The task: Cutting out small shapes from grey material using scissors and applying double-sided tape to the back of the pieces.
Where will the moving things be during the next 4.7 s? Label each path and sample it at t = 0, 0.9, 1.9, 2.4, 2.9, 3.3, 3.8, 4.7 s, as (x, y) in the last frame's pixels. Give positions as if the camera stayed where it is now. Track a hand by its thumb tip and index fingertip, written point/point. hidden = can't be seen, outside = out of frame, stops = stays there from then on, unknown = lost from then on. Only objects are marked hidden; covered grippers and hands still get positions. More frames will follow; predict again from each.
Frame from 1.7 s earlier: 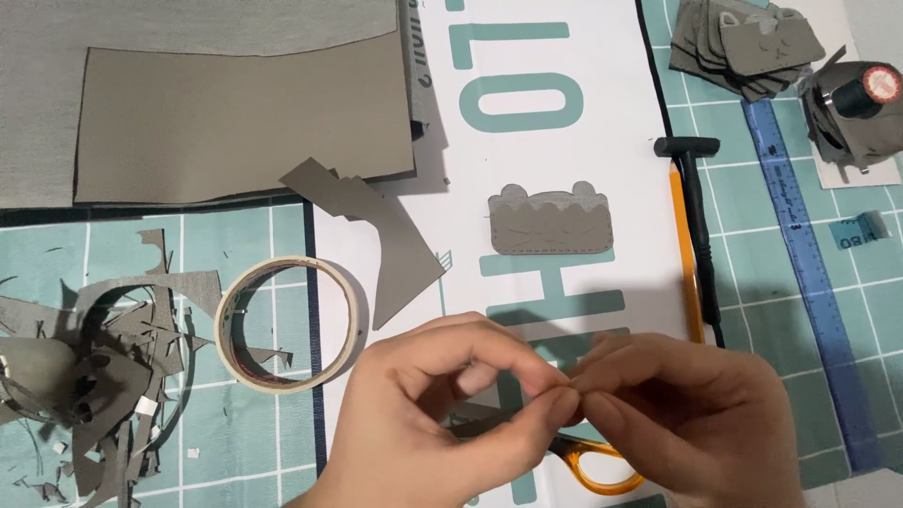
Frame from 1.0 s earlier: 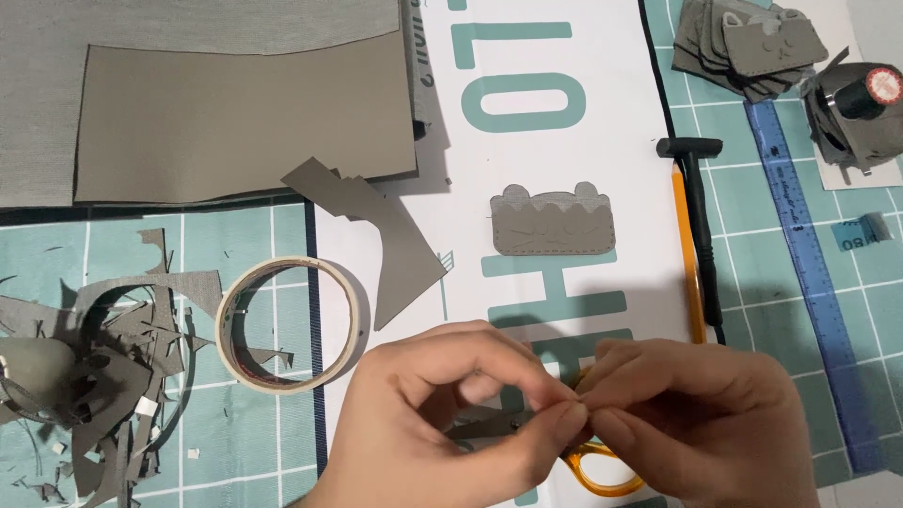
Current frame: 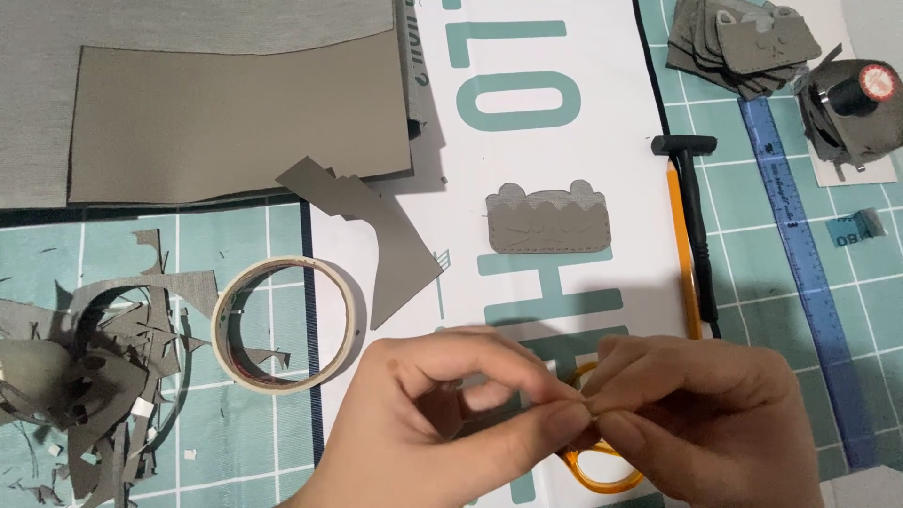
tiny grey strip: (588, 405) (577, 382) (593, 366) (616, 374) (590, 409) (587, 393) (620, 282) (590, 237)
left hand: (579, 413)/(565, 413) (546, 376)/(548, 400) (219, 223)/(226, 228) (246, 257)/(255, 215) (593, 421)/(587, 440) (582, 396)/(587, 405) (574, 305)/(555, 308) (530, 277)/(571, 237)
right hand: (591, 420)/(593, 427) (572, 391)/(584, 390) (621, 374)/(607, 373) (623, 382)/(636, 378) (600, 441)/(606, 422) (603, 404)/(607, 376) (642, 284)/(643, 274) (605, 241)/(601, 256)

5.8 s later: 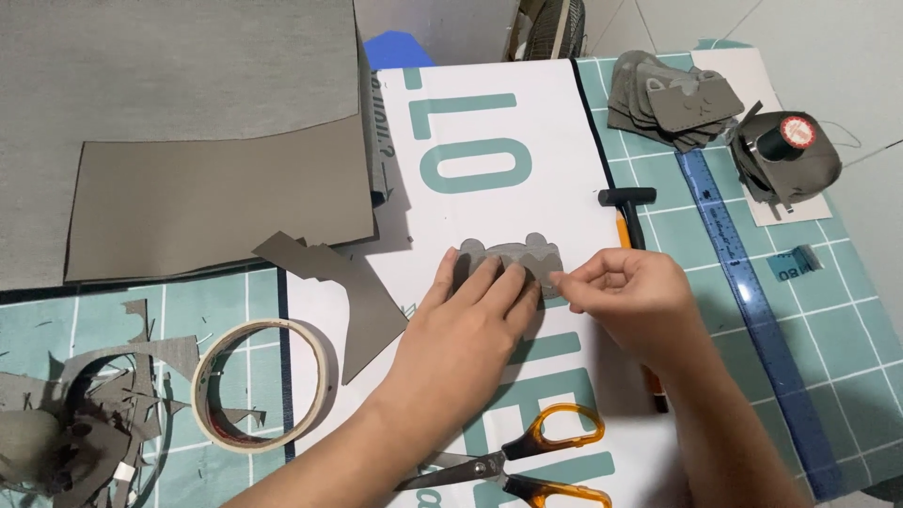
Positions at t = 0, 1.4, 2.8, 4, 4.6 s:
roll of double-sided tape: (262, 384) (262, 384) (262, 384) (262, 384) (272, 418)
orange-handled scissors: (488, 467) (488, 467) (488, 467) (488, 467) (531, 463)
tiny grey strip: (549, 278) (531, 276) (519, 297) (495, 374) (495, 374)
left hand: (494, 322)/(528, 285) (477, 307)/(528, 254) (520, 310)/(515, 325) (313, 338)/(292, 378) (271, 365)/(280, 355)
right hand: (556, 280)/(571, 304) (533, 286)/(567, 299) (536, 317)/(525, 296) (538, 383)/(556, 382) outside/(588, 438)

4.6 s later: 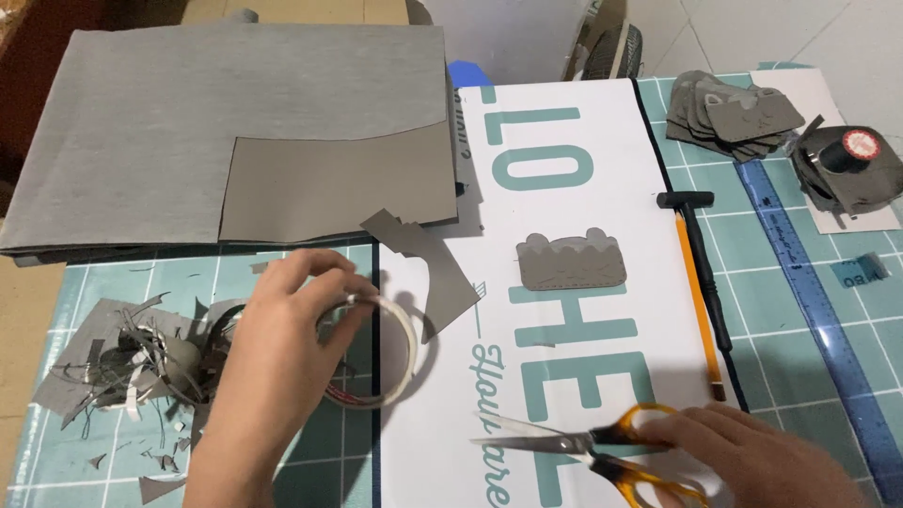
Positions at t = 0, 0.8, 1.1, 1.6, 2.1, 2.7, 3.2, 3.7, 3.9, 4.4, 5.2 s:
roll of double-sided tape: (364, 350) (457, 408) (457, 405) (477, 348) (449, 342) (461, 335) (475, 359) (477, 361) (478, 366) (461, 361) (466, 349)
orange-handled scissors: (576, 443) (677, 388) (670, 369) (702, 413) (716, 389) (703, 443) (732, 406) (742, 427) (758, 449) (683, 419) (548, 450)
left hand: (364, 309)/(372, 302) (438, 351)/(437, 339) (443, 345)/(438, 344) (503, 444)/(506, 384) (488, 420)/(486, 370) (499, 412)/(483, 375) (526, 404)/(493, 411) (539, 429)/(504, 400) (534, 422)/(513, 366) (512, 392)/(504, 373) (511, 394)/(504, 373)
right hand: outside/(633, 429) (544, 479)/(566, 424) (614, 409)/(578, 414) (522, 435)/(575, 436) (546, 403)/(604, 396) (550, 432)/(587, 423) (639, 380)/(636, 423) (658, 370)/(644, 398) (583, 409)/(610, 420) (604, 435)/(598, 453) (511, 485)/(529, 478)

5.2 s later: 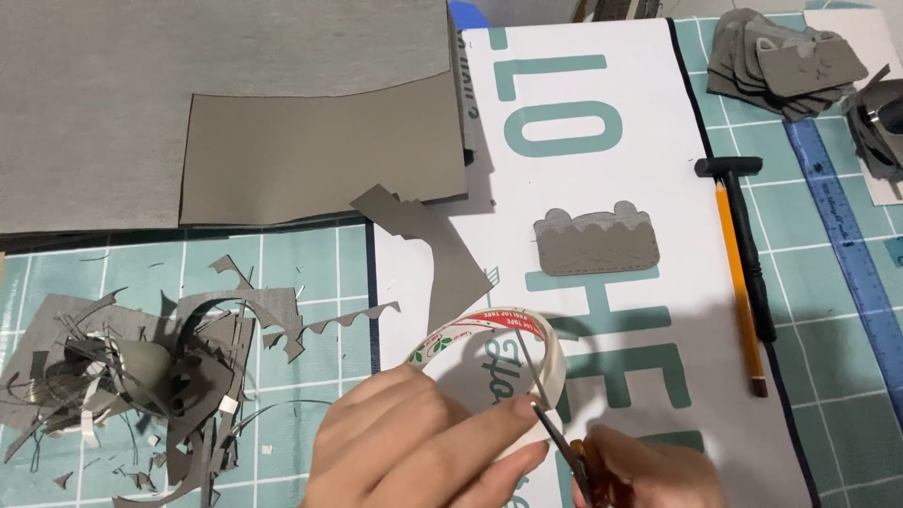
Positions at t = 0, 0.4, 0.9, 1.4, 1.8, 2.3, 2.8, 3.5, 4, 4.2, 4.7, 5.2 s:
roll of double-sided tape: (487, 374) (487, 377) (486, 376) (482, 373) (469, 383) (410, 322) (318, 313) stops
orange-handled scissors: (564, 447) (559, 445) (556, 450) (549, 442) (561, 441) (595, 421) (612, 397) (570, 415) (567, 424) (566, 426) (563, 427) (560, 432)
small white piece of tape: hidden hidden hidden hidden hidden hidden hidden hidden (546, 430) (537, 433) (534, 393) (551, 422)
left hand: (547, 434)/(534, 400) (548, 444)/(533, 404) (547, 436)/(532, 400) (543, 431)/(525, 399) (529, 425)/(506, 402) (402, 345)/(402, 311) (357, 269)/(346, 278) (536, 428)/(542, 409) (523, 416)/(517, 416) (529, 442)/(522, 430) (517, 402)/(537, 397) (526, 411)/(554, 425)
right hand: (523, 483)/(542, 472) (559, 507)/(577, 481) outside/(573, 471) (596, 476)/(584, 452) outside/(584, 479) (552, 450)/(615, 441) (579, 436)/(652, 445) (622, 463)/(642, 411) (624, 468)/(640, 410) (626, 472)/(646, 417) (626, 475)/(623, 393) (571, 427)/(569, 423)

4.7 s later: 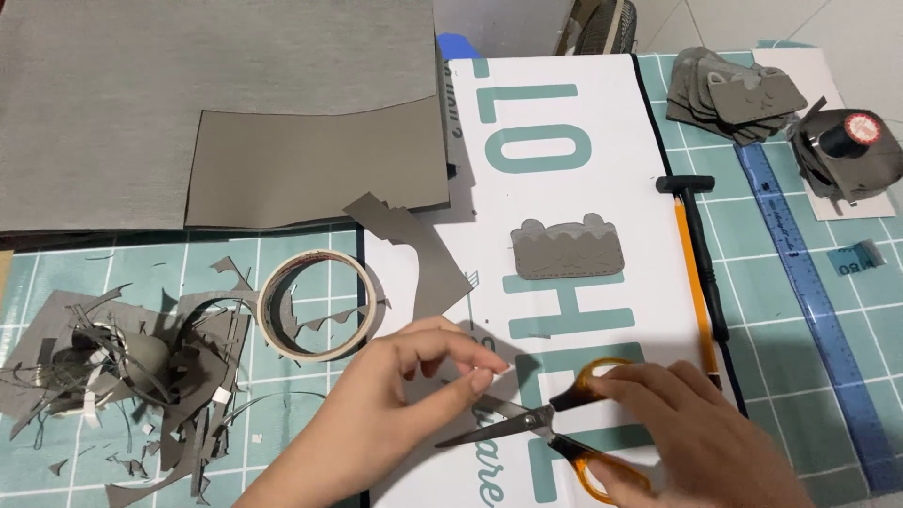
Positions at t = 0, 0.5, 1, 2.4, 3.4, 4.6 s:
small white piece of tape: (505, 370) (520, 398) (557, 337) (548, 343) (545, 335) (543, 335)
left hand: (489, 377)/(508, 375) (497, 384)/(522, 399) (517, 364)/(525, 333) (535, 331)/(545, 344) (532, 332)/(553, 335) (529, 330)/(543, 344)
right hand: (595, 460)/(592, 385) (539, 405)/(537, 402) (570, 349)/(568, 322) (565, 343)/(555, 352) (559, 342)/(563, 352) (561, 336)/(558, 352)

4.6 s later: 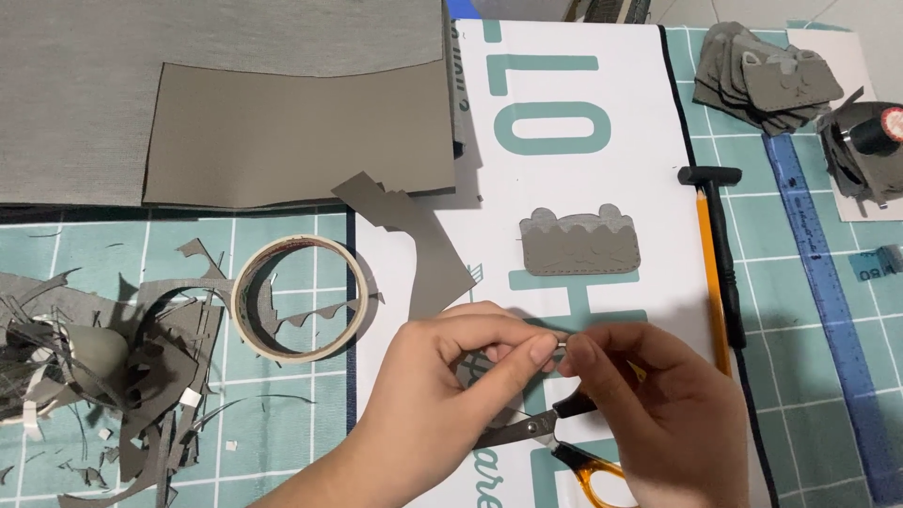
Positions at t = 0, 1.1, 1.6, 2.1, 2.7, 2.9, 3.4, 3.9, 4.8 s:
tiny grey strip: (560, 341) (556, 347) (559, 350) (567, 356) (569, 360) (570, 363) (573, 371) (578, 368) (566, 354)
left hand: (550, 345)/(565, 360) (541, 358)/(552, 365) (551, 364)/(554, 373) (556, 369)/(561, 364) (562, 369)/(559, 372) (562, 371)/(562, 372) (562, 380)/(561, 374) (561, 369)/(560, 353) (550, 352)/(553, 356)
right hand: (577, 344)/(572, 360) (589, 344)/(566, 361) (571, 372)/(570, 353) (570, 377)/(582, 375) (576, 381)/(564, 373) (581, 387)/(569, 372) (577, 393)/(568, 393) (582, 381)/(579, 382) (567, 353)/(574, 358)

